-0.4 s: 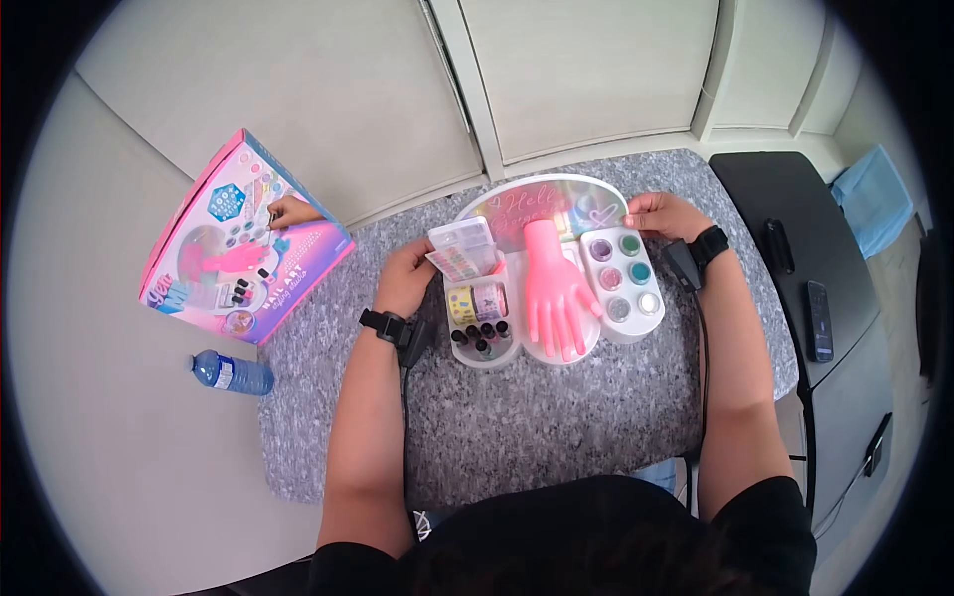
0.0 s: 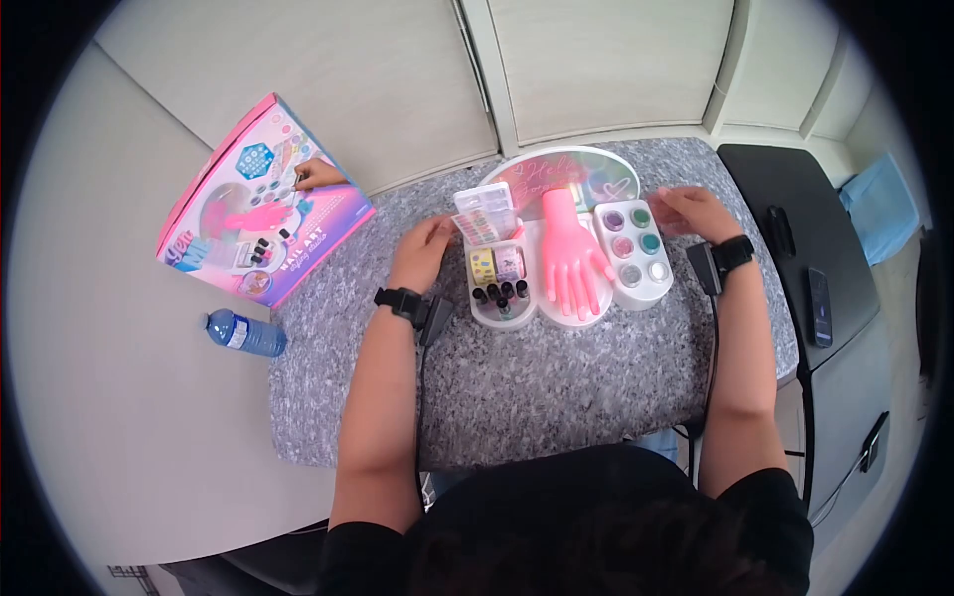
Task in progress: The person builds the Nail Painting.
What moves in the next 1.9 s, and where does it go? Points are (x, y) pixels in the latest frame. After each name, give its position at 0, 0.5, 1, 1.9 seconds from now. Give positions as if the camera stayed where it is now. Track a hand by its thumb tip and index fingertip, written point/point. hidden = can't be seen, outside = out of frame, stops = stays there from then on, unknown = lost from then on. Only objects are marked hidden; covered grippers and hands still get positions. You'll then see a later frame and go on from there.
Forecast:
nail art station with pink practice hand: (566, 246) (526, 225) (513, 208) (523, 204)
left hand: (451, 220)/(452, 214) (390, 242)/(414, 236) (385, 244)/(403, 231) (436, 254)/(413, 225)
right hand: (660, 178)/(649, 193) (636, 196)/(621, 216) (632, 190)/(610, 195) (629, 226)/(618, 201)

